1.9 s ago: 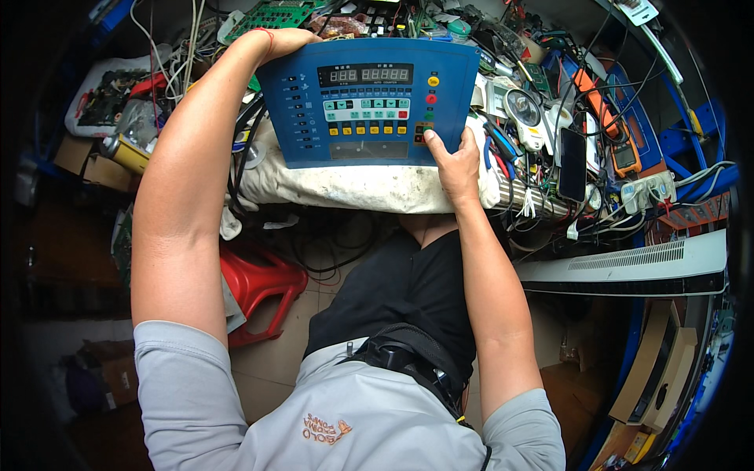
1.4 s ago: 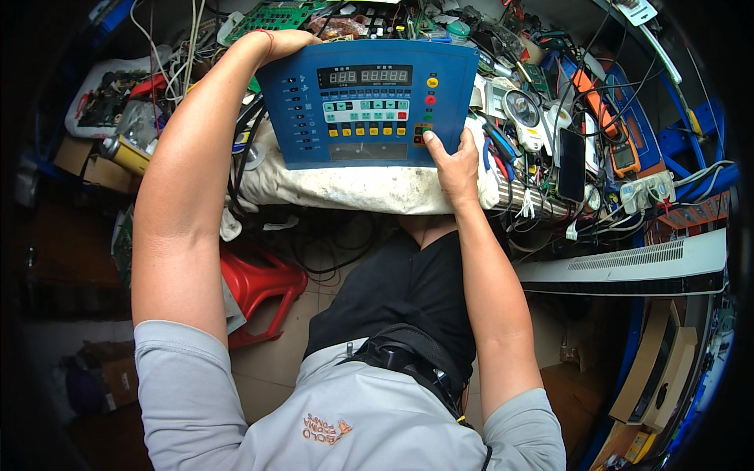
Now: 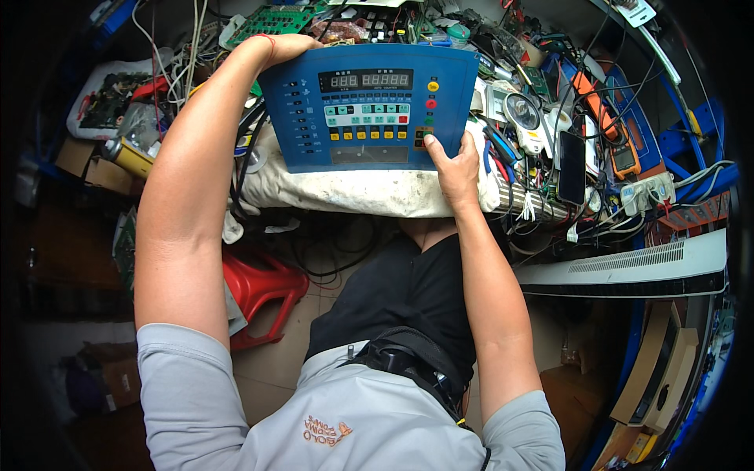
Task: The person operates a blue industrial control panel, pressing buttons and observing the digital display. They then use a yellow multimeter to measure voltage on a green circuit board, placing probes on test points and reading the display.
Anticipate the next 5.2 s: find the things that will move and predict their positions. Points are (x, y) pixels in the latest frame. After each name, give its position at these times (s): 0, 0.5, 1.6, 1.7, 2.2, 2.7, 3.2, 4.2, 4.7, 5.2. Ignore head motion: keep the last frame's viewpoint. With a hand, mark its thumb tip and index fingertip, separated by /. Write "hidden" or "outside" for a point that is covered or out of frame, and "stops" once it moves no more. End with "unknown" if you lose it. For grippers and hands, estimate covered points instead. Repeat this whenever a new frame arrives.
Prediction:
right hand: (428, 137)/(442, 130) (434, 135)/(446, 126) outside outside outside (386, 187)/(402, 140) (405, 162)/(427, 122) (420, 148)/(456, 122) (427, 145)/(452, 123) (428, 144)/(450, 123)

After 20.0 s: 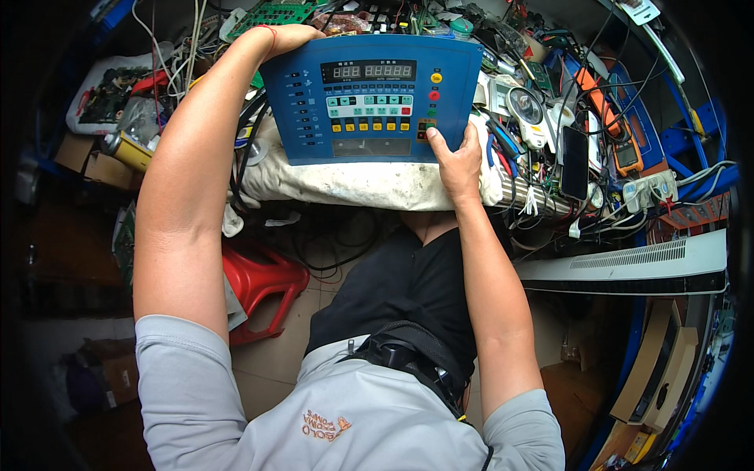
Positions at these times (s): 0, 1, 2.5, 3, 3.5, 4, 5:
blue industrial control panel: (370, 99) (370, 98) (370, 99) (371, 99) (371, 99) (370, 102) (373, 190)
left hand: (325, 39)/(329, 47) (324, 38)/(329, 44) (324, 39)/(329, 48) (324, 38)/(330, 48) (323, 39)/(329, 47) (330, 37)/(325, 48) (307, 152)/(277, 150)

